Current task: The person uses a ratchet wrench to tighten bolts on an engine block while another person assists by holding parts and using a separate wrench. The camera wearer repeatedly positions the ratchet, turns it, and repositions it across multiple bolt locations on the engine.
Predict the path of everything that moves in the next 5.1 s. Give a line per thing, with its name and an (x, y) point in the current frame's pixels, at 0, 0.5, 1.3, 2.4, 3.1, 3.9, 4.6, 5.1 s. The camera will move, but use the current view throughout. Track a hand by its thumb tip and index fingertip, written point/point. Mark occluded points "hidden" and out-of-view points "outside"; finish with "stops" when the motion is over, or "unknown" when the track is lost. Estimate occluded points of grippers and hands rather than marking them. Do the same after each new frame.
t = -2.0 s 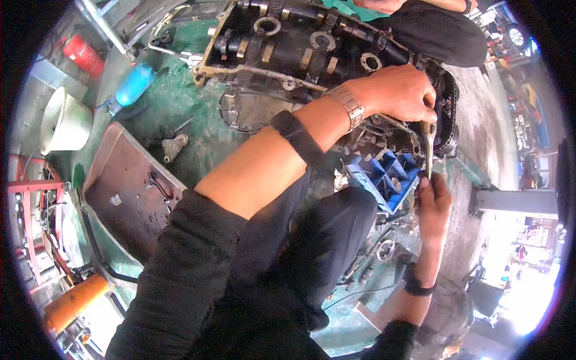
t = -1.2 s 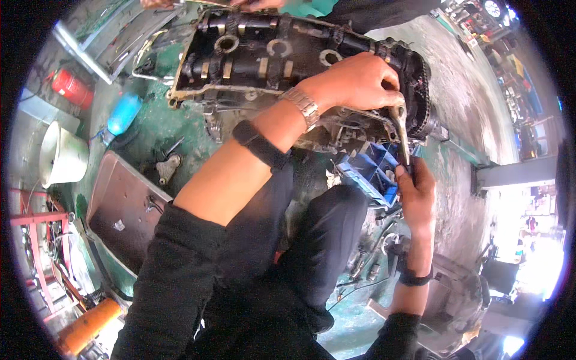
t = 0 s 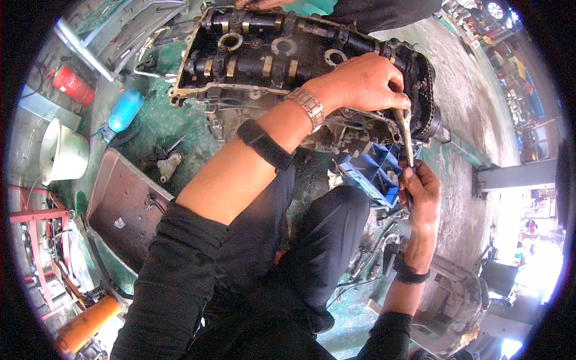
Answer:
left hand: (405, 107)/(395, 97) (405, 107)/(395, 96) (405, 108)/(393, 97) (402, 108)/(392, 97) (402, 109)/(390, 97) (399, 107)/(389, 95) (388, 110)/(387, 100) (392, 113)/(391, 104)
right hand: (407, 168)/(400, 165) (406, 168)/(401, 167) (406, 168)/(402, 167) (404, 168)/(404, 171) (400, 166)/(398, 169) (387, 167)/(395, 168) (387, 195)/(390, 164) (393, 181)/(396, 168)

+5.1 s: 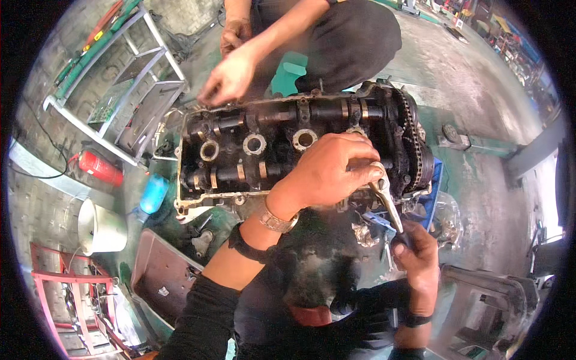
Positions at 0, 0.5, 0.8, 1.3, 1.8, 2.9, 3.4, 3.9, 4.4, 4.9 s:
left hand: (375, 177)/(374, 164) (377, 174)/(374, 164) (383, 171)/(381, 164) (389, 172)/(380, 170) (388, 174)/(385, 165) (390, 172)/(382, 169) (390, 174)/(387, 166) (391, 174)/(388, 167) (390, 172)/(388, 167) (395, 169)/(382, 168)
right hand: (393, 242)/(399, 223) (388, 247)/(394, 225) (395, 248)/(401, 226) (399, 251)/(408, 222) (393, 253)/(405, 226) (389, 253)/(401, 228) (388, 251)/(398, 230) (386, 251)/(396, 232) (381, 252)/(390, 233) (380, 250)/(387, 233)

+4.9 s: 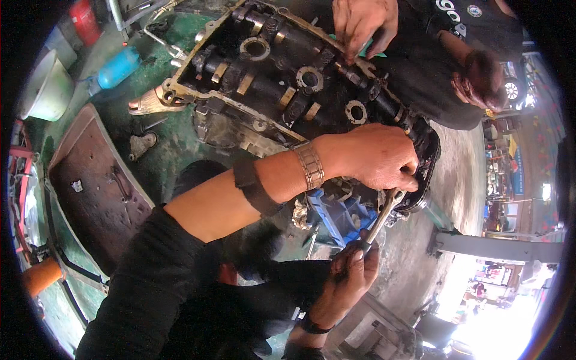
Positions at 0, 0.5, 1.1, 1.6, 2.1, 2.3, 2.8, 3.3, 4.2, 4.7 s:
ratchet wrench with black grip: (375, 229) (374, 226) (407, 245) (366, 208) (370, 206) (381, 206) (398, 196) (374, 210) (315, 198) (322, 206)
left hand: (407, 189)/(392, 180) (434, 114)/(418, 139) (395, 101)/(378, 113) (368, 138)/(383, 135) (376, 154)/(385, 147) (378, 157)/(386, 148) (379, 167)/(383, 153) (382, 161)/(372, 152) (382, 150)/(375, 148) (379, 153)/(367, 150)
right hand: (358, 248)/(364, 234) (357, 236)/(361, 226) (375, 255)/(382, 242) (352, 228)/(348, 217) (355, 228)/(360, 214) (369, 233)/(382, 211) (392, 211)/(412, 194) (354, 237)/(367, 221) (273, 224)/(280, 180) (280, 226)/(286, 197)

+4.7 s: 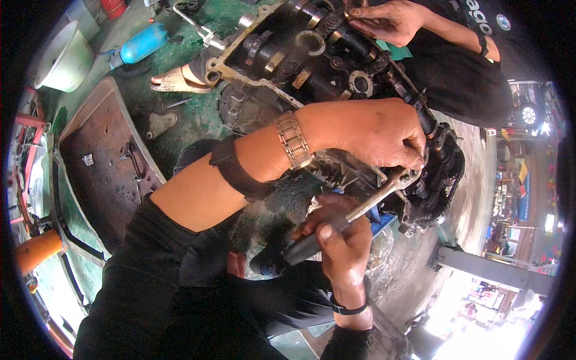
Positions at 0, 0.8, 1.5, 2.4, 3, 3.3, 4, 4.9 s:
ratchet wrench with black grip: (358, 211) (401, 224) (424, 208) (370, 222) (365, 219) (385, 224) (405, 209) (366, 217)
left hand: (419, 169)/(406, 163) (397, 181)/(412, 167) (421, 177)/(409, 157) (417, 171)/(405, 157) (418, 171)/(405, 161) (413, 176)/(403, 163) (390, 171)/(404, 155) (381, 177)/(406, 163)
right hand: (313, 227)/(321, 197) (387, 257)/(390, 221) (427, 222)/(444, 211) (332, 272)/(329, 210) (318, 266)/(314, 204) (342, 256)/(363, 219) (393, 224)/(413, 213) (324, 237)/(346, 207)

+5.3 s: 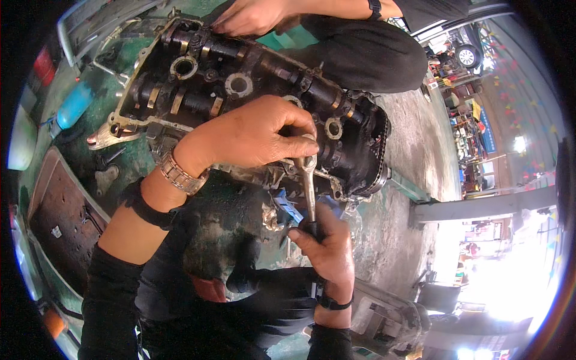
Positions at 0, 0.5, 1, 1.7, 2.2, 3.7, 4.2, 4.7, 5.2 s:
ratchet wrench with black grip: (311, 209) (345, 186) (346, 181) (309, 209) (270, 209) (315, 207) (266, 205) (284, 210) (350, 180)
right hand: (287, 235)/(302, 209) (349, 205)/(372, 183) (354, 198)/(374, 181) (287, 259)/(292, 205) (236, 275)/(224, 204) (318, 249)/(313, 207) (230, 260)/(215, 203) (257, 283)/(241, 220) (386, 207)/(383, 193)

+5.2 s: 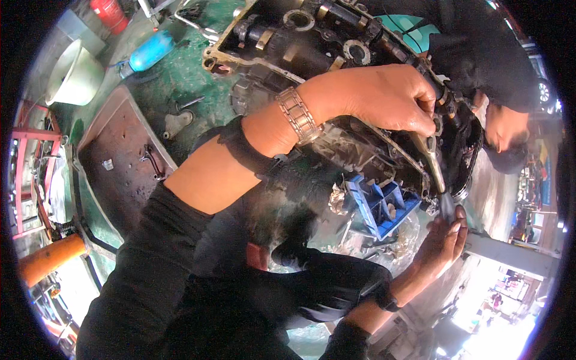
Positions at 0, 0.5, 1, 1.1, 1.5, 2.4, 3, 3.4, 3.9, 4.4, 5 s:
ratchet wrench with black grip: (439, 182) (428, 190) (378, 195) (368, 187) (371, 189) (435, 183) (381, 193) (357, 176) (361, 179) (436, 188) (444, 180)
right hand: (460, 220)/(459, 206) (445, 223)/(439, 209) (352, 225)/(344, 190) (335, 214)/(326, 179) (329, 211)/(331, 175) (428, 193)/(446, 189) (344, 216)/(357, 173) (304, 207)/(325, 149) (309, 207)/(323, 161) (444, 223)/(448, 204) (460, 211)/(459, 202)

